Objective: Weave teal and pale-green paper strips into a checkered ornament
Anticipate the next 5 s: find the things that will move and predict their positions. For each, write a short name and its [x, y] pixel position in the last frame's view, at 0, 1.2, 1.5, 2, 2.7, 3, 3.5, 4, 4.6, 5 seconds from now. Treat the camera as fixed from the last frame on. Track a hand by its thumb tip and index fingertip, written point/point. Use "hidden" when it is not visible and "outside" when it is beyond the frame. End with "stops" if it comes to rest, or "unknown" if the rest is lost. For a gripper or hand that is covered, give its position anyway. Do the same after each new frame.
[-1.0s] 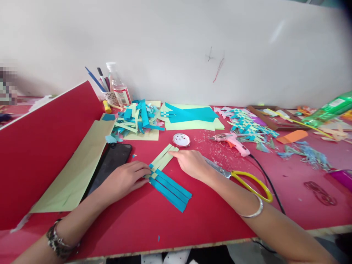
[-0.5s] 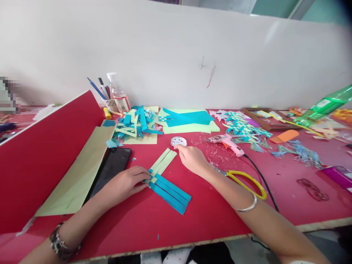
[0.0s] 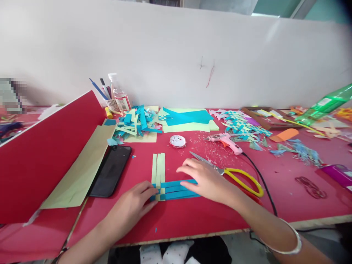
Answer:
pink hot glue gun: [225, 140] [225, 140] [225, 140] [225, 140] [226, 140] [229, 137] [193, 163] [188, 164] [197, 164] [205, 164]
left hand: [154, 199]/[159, 196] [159, 196]/[161, 191] [158, 196]/[163, 192] [170, 185]/[166, 178] [154, 176]/[157, 172] [153, 178]/[157, 176] stops
right hand: [182, 180]/[178, 172] [186, 174]/[175, 166] [184, 182]/[176, 180] [175, 174]/[165, 169] [231, 148]/[236, 148] [234, 144]/[235, 141] [196, 177]/[203, 161] [193, 176]/[197, 163] [204, 174]/[205, 163] [212, 175]/[214, 164]

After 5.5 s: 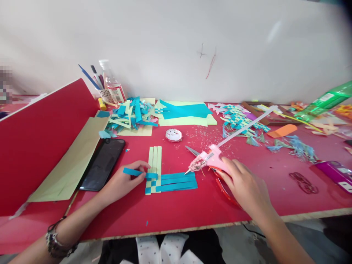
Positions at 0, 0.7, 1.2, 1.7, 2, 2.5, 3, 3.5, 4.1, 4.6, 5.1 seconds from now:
woven teal and pale-green paper strips: [159, 180] [162, 179] [162, 179] [162, 179] [162, 179] [162, 179] [162, 179] [160, 179] [151, 177] stops
pink hot glue gun: [212, 158] [223, 158] [236, 140] [230, 146] stops
left hand: [146, 172]/[148, 170] [145, 172]/[149, 170] [148, 176]/[151, 165] [153, 186]/[159, 180] [152, 185]/[159, 180] [152, 185]/[158, 180] [153, 186]/[158, 181] [150, 186]/[155, 181] [139, 184]/[146, 179] [148, 186]/[149, 183] [148, 177]/[142, 184]
right hand: [220, 169]/[222, 160] [233, 168]/[233, 159] [235, 153]/[241, 142] [213, 166]/[201, 158] [179, 186]/[168, 178] [190, 181]/[180, 177] [187, 184]/[182, 177] [209, 171]/[206, 170] [182, 183]/[177, 172] [179, 177]/[175, 179] [172, 184]/[165, 176]

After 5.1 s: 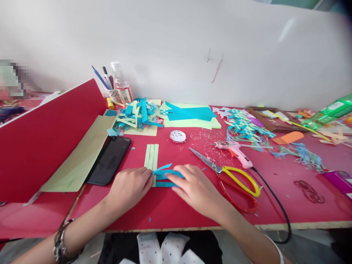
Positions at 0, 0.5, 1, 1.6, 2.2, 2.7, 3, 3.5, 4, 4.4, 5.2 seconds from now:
pink hot glue gun: [234, 149] [234, 149] [234, 149] [235, 149] [202, 161] [187, 168] [186, 169] [186, 168] [193, 169] [205, 167] [224, 167]
left hand: [153, 175]/[146, 181] [152, 175]/[146, 182] [152, 176]/[145, 182] [145, 173]/[141, 182] [150, 174]/[146, 182] stops
right hand: [176, 183]/[169, 174] [176, 190]/[168, 178] [183, 188]/[178, 178] [238, 157]/[242, 157] [202, 176]/[212, 161] [189, 183]/[195, 168] [190, 183]/[194, 169] [192, 182]/[195, 170] [200, 181]/[202, 170] [212, 181]/[214, 169] [233, 181]/[235, 169]

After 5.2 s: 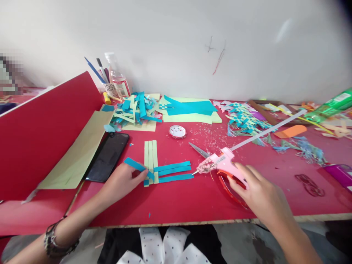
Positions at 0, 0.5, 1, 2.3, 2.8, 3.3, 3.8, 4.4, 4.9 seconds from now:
pink hot glue gun: [224, 162] [239, 151] stops
left hand: [147, 171]/[146, 177] [152, 187]/[155, 186] [152, 186]/[159, 184] stops
right hand: [233, 176]/[235, 164] [238, 159]/[247, 152] [178, 184]/[171, 178] [171, 190]/[164, 182] [181, 190]/[179, 181] [192, 185]/[187, 175] [168, 187]/[161, 172] [155, 185]/[150, 176] [159, 179]/[156, 182]

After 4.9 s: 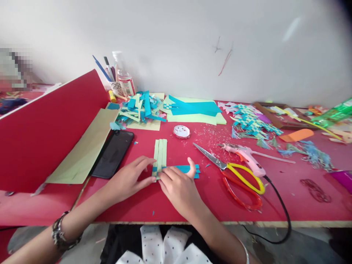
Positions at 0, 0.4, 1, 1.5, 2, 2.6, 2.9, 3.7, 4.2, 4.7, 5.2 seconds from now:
woven teal and pale-green paper strips: [164, 166] [167, 162] [179, 149] [179, 143] [178, 140] [174, 142] [174, 142] [164, 136] [172, 133] [168, 148] [158, 141]
left hand: [154, 177]/[157, 164] [154, 163]/[162, 158] [164, 146]/[159, 154] [161, 139]/[152, 149] [165, 139]/[159, 146] [160, 142]/[148, 152] [169, 144]/[162, 149] [159, 139]/[140, 146] [157, 132]/[160, 126] [169, 146]/[168, 154] [159, 143]/[158, 145]
right hand: [163, 177]/[161, 181] [176, 167]/[171, 169] [188, 146]/[185, 149] [184, 138]/[180, 144] [175, 141]/[173, 143] [173, 141]/[172, 145] [171, 144]/[171, 149] [184, 140]/[179, 142] [187, 139]/[182, 140] [188, 146]/[179, 143] [233, 161]/[229, 161]

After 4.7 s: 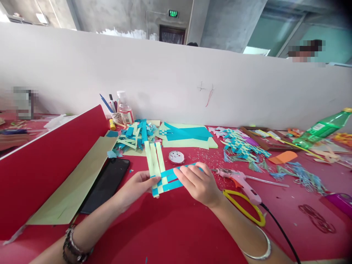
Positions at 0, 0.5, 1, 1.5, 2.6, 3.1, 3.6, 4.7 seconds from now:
woven teal and pale-green paper strips: [163, 178] [154, 170] [154, 169] [139, 160] [142, 161] [143, 164] [143, 164] [149, 156]
scissors with yellow and red handles: [223, 194] [223, 194] [218, 193] [216, 185] [184, 187] [184, 189] [184, 190] [190, 186]
left hand: [165, 177]/[164, 183] [155, 173]/[154, 173] [158, 170]/[158, 172] [140, 160]/[140, 158] [143, 162]/[144, 161] [146, 165]/[147, 163] [147, 165]/[149, 163] [150, 162]/[149, 167]
right hand: [182, 176]/[174, 172] [227, 189]/[224, 189] [233, 211]/[225, 196] [212, 196]/[216, 200] [180, 202]/[188, 190] [182, 202]/[186, 193] [182, 203]/[187, 197] [187, 198]/[190, 185]

